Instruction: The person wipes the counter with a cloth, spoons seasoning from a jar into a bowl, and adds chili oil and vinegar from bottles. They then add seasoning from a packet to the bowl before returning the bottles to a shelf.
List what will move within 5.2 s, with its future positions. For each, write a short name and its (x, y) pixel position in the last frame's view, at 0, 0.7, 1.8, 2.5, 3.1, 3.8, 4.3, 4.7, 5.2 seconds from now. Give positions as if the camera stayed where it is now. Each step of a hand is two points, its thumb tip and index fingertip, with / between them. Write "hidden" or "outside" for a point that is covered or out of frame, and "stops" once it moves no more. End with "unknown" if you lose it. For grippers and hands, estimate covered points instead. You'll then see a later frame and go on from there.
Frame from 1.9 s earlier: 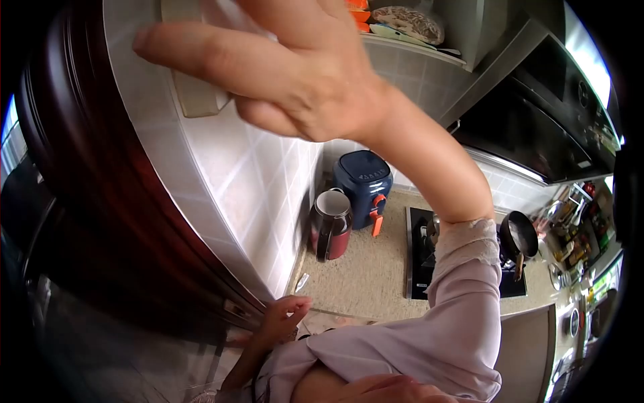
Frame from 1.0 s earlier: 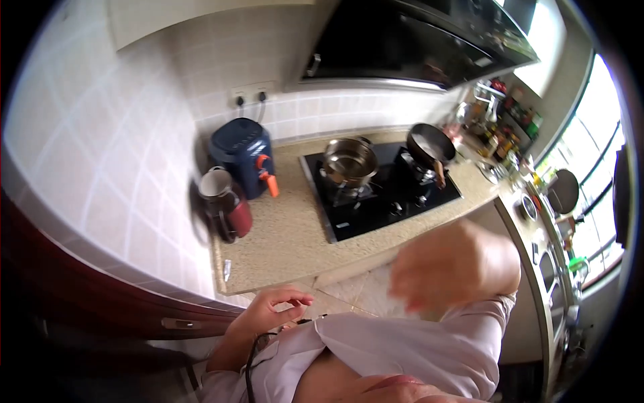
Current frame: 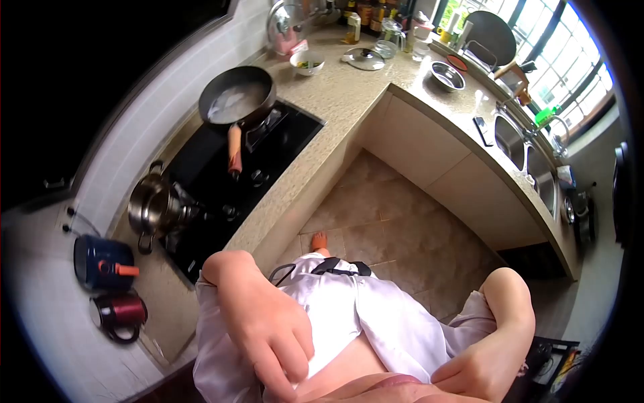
small crumpled white cloth: (345, 58) (345, 58) (344, 55) (356, 75) (432, 94) (395, 78) (403, 82) (457, 107) (435, 94)
left hand: (274, 385)/(288, 386) (372, 98)/(379, 108) (355, 57)/(356, 57) (381, 55)/(382, 57) (393, 57)/(395, 59) (389, 58)/(391, 60) (394, 61)/(396, 63) stops
right hand: outside (480, 117)/(467, 103) (345, 57)/(343, 54) (361, 78)/(360, 76) (432, 95)/(432, 93) (398, 82)/(397, 80) (402, 86)/(402, 84) (456, 107)/(457, 107) (434, 97)/(438, 89)

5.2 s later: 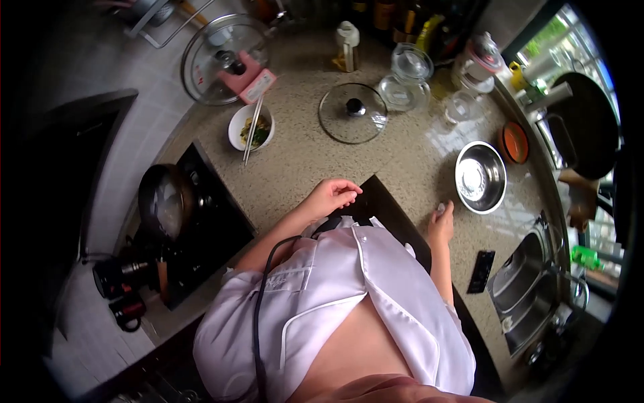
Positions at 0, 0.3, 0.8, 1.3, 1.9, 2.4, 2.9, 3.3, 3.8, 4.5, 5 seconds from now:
small crumpled white cloth: (441, 209) (423, 187) hidden hidden hidden hidden hidden hidden hidden hidden hidden
red ceramic seasoning jar: hidden hidden outside outside outside (159, 70) (226, 166) (231, 175) (233, 178) (240, 172) (236, 163)
small seasoning spoon: hidden hidden hidden hidden hidden (205, 20) (254, 150) (257, 169) (254, 181) (259, 166) (252, 151)
left hand: (354, 195)/(360, 194) (333, 193)/(339, 192) (300, 204)/(304, 200) (275, 205)/(282, 202) (278, 204)/(281, 200) (245, 190)/(255, 182) (220, 179)/(241, 144) (226, 193)/(240, 153) (228, 199)/(237, 159) (229, 183)/(246, 159) (230, 170)/(244, 153)
right hand: (435, 213)/(451, 201) (418, 190)/(421, 181) (301, 53)/(296, 45) outside outside (210, 69)/(206, 17) (264, 191)/(247, 132) (261, 177)/(257, 156) (265, 187)/(260, 183) (273, 150)/(274, 152) (264, 138)/(265, 140)

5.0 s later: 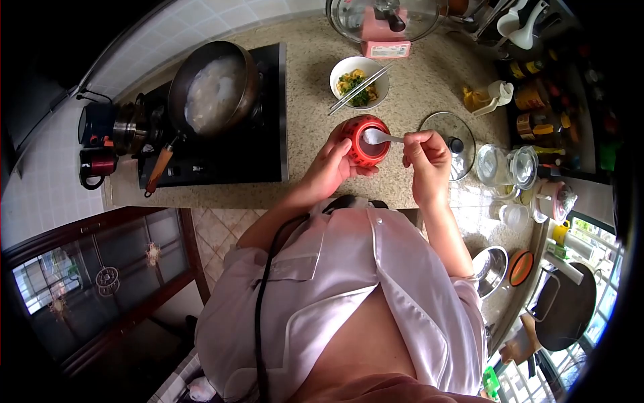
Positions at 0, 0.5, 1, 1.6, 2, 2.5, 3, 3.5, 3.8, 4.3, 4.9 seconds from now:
red ceramic seasoning jar: (366, 140) (363, 137) (350, 139) (335, 139) (343, 138) (342, 138) (356, 130) (390, 130) outside hidden hidden
small seasoning spoon: (385, 138) (382, 134) (386, 93) (368, 62) (361, 64) (368, 66) (373, 127) (403, 121) outside hidden hidden
left hand: (348, 136)/(363, 122) (342, 131)/(360, 118) (332, 134)/(345, 125) (319, 139)/(330, 127) (326, 136)/(335, 126) (324, 136)/(335, 126) (335, 125)/(355, 117) (354, 133)/(380, 126) (357, 152)/(377, 142) (347, 149)/(357, 141) (366, 151)/(374, 146)
right hand: (409, 141)/(407, 142) (402, 137)/(403, 137) (412, 94)/(407, 95) (376, 58)/(377, 62) (369, 63)/(372, 64) (377, 65)/(379, 66) (374, 136)/(374, 118) (382, 162)/(405, 102) outside unknown

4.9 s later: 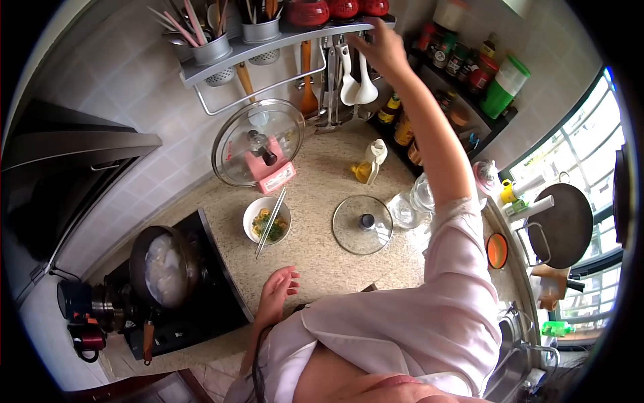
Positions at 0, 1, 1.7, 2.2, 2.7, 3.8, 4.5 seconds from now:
glass chili oil jar with red label: (480, 75) (480, 75) (476, 73) (393, 154) (276, 285) (248, 306) (249, 308)
red jar lid: (487, 63) hidden (484, 60) (408, 123) (267, 272) (236, 294) (236, 297)
pair of metal chopsticks: (271, 222) (271, 222) (271, 222) (271, 222) (271, 222) (298, 234) (317, 243)
left hand: (288, 277)/(294, 269) (328, 258)/(332, 252) (328, 262)/(331, 255) (340, 247)/(318, 210) (299, 292)/(271, 271) (270, 312)/(248, 293) (269, 313)/(246, 299)
right hand: (347, 38)/(369, 19) (475, 54)/(486, 51) (463, 59)/(478, 52) (395, 127)/(404, 102) (275, 264)/(256, 234) (268, 267)/(278, 256) (278, 274)/(300, 266)

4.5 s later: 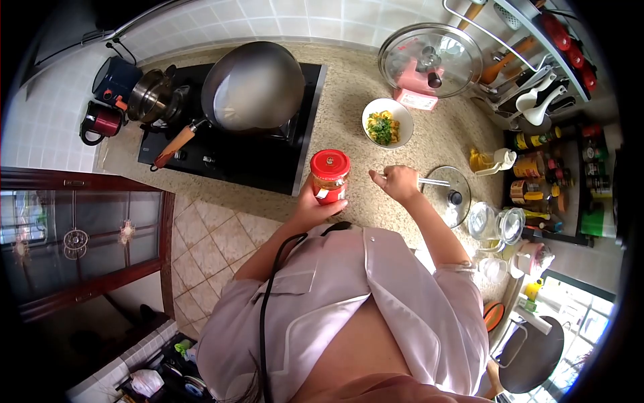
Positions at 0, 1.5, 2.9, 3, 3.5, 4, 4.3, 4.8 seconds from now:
glass chili oil jar with red label: (329, 184) (360, 178) (351, 181) (350, 182) (350, 151) (360, 127) (364, 124) (371, 124)
red jar lid: (330, 164) (378, 162) (398, 190) stops
pair of metal chopsticks: (413, 179) (411, 175) (401, 184) (400, 183) (411, 182) (428, 199) (430, 203) (429, 205)
left hand: (345, 203)/(335, 173) (369, 190)/(362, 164) (362, 191)/(363, 160) (360, 194)/(363, 159) (344, 166)/(356, 137) (348, 131)/(372, 115) (350, 122)/(376, 112) (367, 116)/(381, 114)
right hand: (370, 175)/(390, 185) (359, 172)/(387, 160) (390, 174)/(404, 196) (390, 175)/(406, 196) (405, 183)/(417, 188) (433, 200)/(437, 190) (439, 204)/(439, 200) (438, 205)/(439, 200)

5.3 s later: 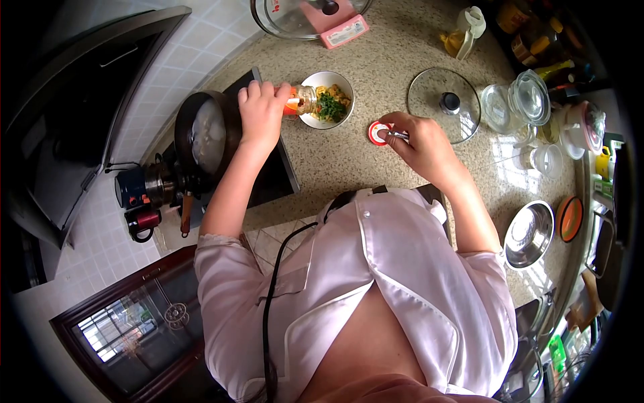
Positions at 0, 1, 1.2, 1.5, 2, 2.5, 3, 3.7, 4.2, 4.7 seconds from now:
glass chili oil jar with red label: (294, 101) (292, 101) (292, 99) (291, 107) (290, 119) (292, 107) (299, 106) (301, 102) (294, 111) (292, 123)
pair of metal chopsticks: (399, 135) (399, 134) (400, 133) (401, 133) (401, 133) (404, 134) (407, 134) (405, 134) (405, 136) (418, 131)
left hand: (278, 98)/(285, 88) (278, 100)/(285, 90) (277, 100)/(284, 89) (280, 120)/(281, 97) (301, 141)/(294, 114) (278, 116)/(285, 94) (281, 108)/(291, 94) (285, 101)/(292, 91) (289, 131)/(290, 110) (296, 135)/(302, 126)
right hand: (383, 136)/(387, 126) (384, 135)/(385, 128) (386, 135)/(387, 128) (388, 137)/(387, 130) (389, 134)/(384, 124) (389, 133)/(389, 126) (397, 138)/(390, 130) (391, 135)/(389, 129) (392, 137)/(389, 129) (399, 129)/(394, 127)

